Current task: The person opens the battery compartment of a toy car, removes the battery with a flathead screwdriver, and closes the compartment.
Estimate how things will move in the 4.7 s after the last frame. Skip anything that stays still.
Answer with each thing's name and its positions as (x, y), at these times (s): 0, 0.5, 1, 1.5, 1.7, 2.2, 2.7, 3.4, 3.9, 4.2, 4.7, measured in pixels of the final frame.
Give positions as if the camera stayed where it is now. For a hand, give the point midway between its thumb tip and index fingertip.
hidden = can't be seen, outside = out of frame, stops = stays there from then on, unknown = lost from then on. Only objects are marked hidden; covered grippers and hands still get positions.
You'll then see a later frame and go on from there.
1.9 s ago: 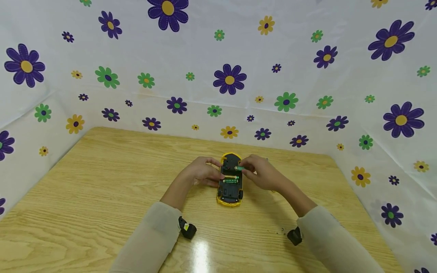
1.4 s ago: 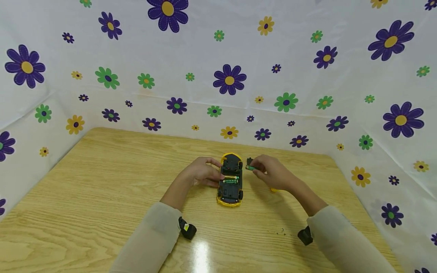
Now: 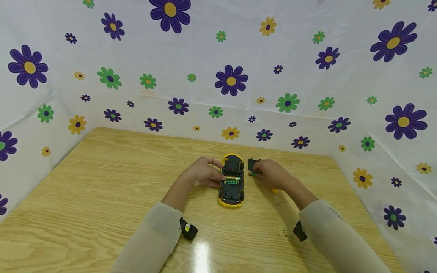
right hand: (254, 175) (256, 174) (257, 171) (253, 170) (248, 171) (239, 176) (238, 178) (238, 178) (239, 178) (240, 177) (239, 174)

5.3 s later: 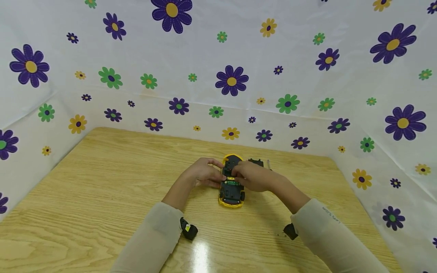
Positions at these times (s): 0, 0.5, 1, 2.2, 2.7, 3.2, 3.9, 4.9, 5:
green and gold AA battery: (232, 178) (233, 177) (240, 175) (254, 177) stops
right hand: (234, 178) (235, 178) (242, 175) (256, 177) (256, 178) (255, 178) (257, 175) (241, 177) (240, 179)

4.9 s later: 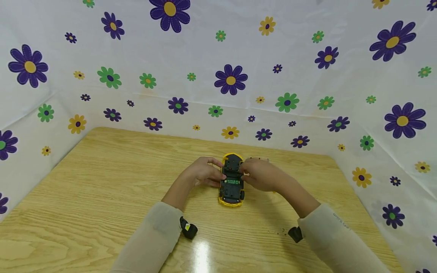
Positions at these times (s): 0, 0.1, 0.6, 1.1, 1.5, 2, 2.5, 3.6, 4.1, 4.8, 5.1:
green AA battery: (232, 182) (232, 182) (231, 181) (230, 182) (230, 182) (230, 182) (234, 179) (258, 177) (254, 181) stops
right hand: (241, 176) (240, 178) (233, 181) (231, 182) (231, 183) (232, 182) (236, 179) (259, 177) (256, 181) stops

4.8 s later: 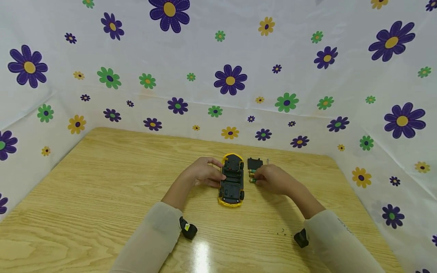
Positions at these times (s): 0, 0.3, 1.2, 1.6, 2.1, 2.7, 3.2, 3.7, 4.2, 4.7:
right hand: (256, 181) (256, 180) (259, 167) (260, 160) stops

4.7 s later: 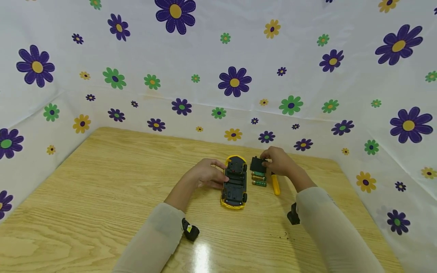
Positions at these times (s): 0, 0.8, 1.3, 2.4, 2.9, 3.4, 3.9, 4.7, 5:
black plastic battery cover: (258, 165) (259, 165) (260, 161) (253, 163) (244, 169) (238, 174) (237, 178) stops
right hand: (261, 161) (263, 161) (265, 157) (258, 157) (249, 162) (243, 168) stops

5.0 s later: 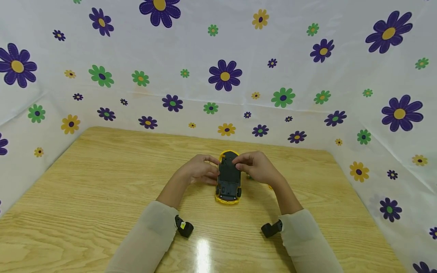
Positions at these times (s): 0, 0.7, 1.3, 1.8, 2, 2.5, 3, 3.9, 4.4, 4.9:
right hand: (236, 164) (234, 166) (234, 168) (234, 170) (233, 170) (233, 170) (234, 170) (233, 170) (233, 169) (226, 170)

